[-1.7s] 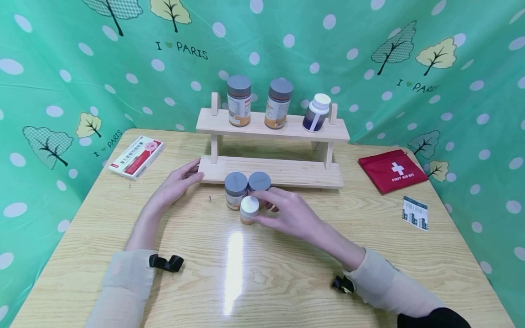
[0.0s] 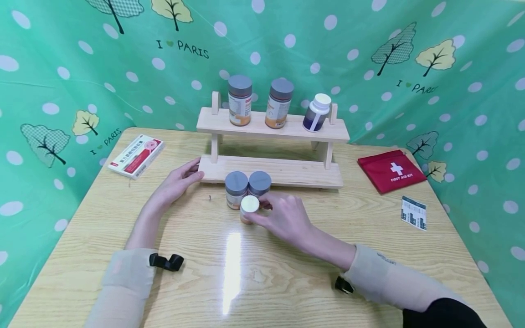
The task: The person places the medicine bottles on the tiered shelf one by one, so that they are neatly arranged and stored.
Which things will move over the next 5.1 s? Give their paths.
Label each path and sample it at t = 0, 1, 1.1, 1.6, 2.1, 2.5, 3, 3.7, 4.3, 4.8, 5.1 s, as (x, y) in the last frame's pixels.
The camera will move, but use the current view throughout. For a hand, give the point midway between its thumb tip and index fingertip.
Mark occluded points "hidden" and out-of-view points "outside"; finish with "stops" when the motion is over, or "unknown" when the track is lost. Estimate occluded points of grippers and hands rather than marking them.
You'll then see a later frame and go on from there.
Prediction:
small white-capped bottle with orange label: (249, 209) (249, 215) (251, 216) (269, 214) (289, 197) (303, 179) (307, 168) (310, 164) stops
right hand: (247, 212) (248, 215) (250, 216) (269, 213) (291, 196) (305, 176) (312, 164) (314, 159) stops

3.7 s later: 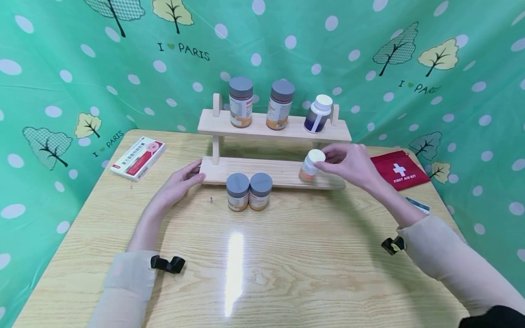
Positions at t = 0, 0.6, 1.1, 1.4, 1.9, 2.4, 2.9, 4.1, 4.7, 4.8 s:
right hand: (315, 161) (314, 161) (314, 160) (315, 159) (318, 147) (330, 127) (311, 139) (263, 170) (255, 182) (254, 183)

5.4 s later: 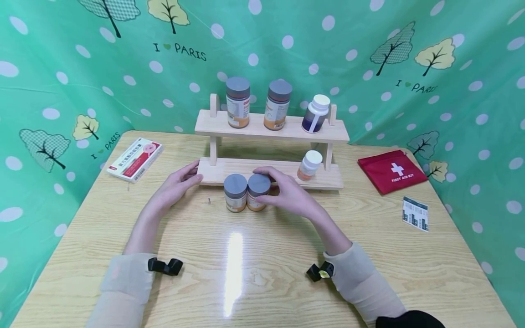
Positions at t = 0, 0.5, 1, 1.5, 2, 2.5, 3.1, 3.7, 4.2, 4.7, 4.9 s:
gray-capped medicine bottle: (258, 192) (259, 193) (265, 187) (274, 174) (278, 162) (275, 159) stops
right hand: (251, 186) (251, 187) (259, 179) (269, 165) (273, 151) (270, 148) (268, 149) (268, 148) (269, 146) (275, 140) (276, 139)

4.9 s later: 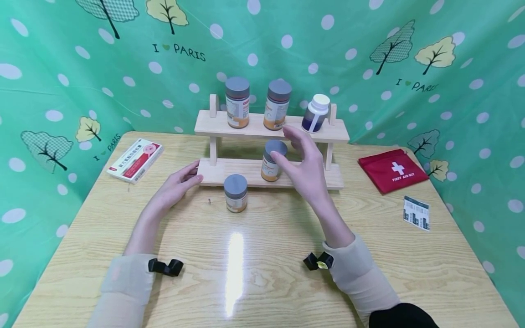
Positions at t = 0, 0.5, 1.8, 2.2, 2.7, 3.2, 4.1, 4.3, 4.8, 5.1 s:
gray-capped medicine bottle: (235, 193) (235, 193) (235, 193) (235, 193) (235, 193) (235, 193) (233, 187) (233, 184) (231, 173) (232, 166)
right hand: (275, 139) (264, 147) (232, 177) (229, 180) (228, 185) (228, 186) (226, 180) (224, 176) (221, 164) (223, 156)

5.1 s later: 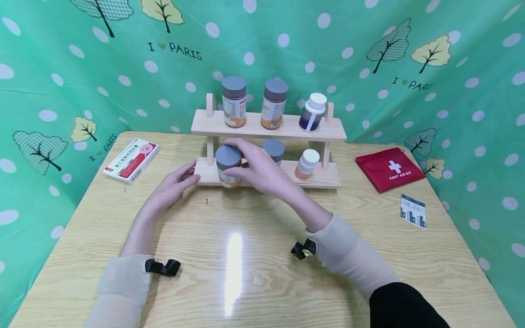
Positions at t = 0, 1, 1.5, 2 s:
right hand: (220, 156) (222, 146) stops

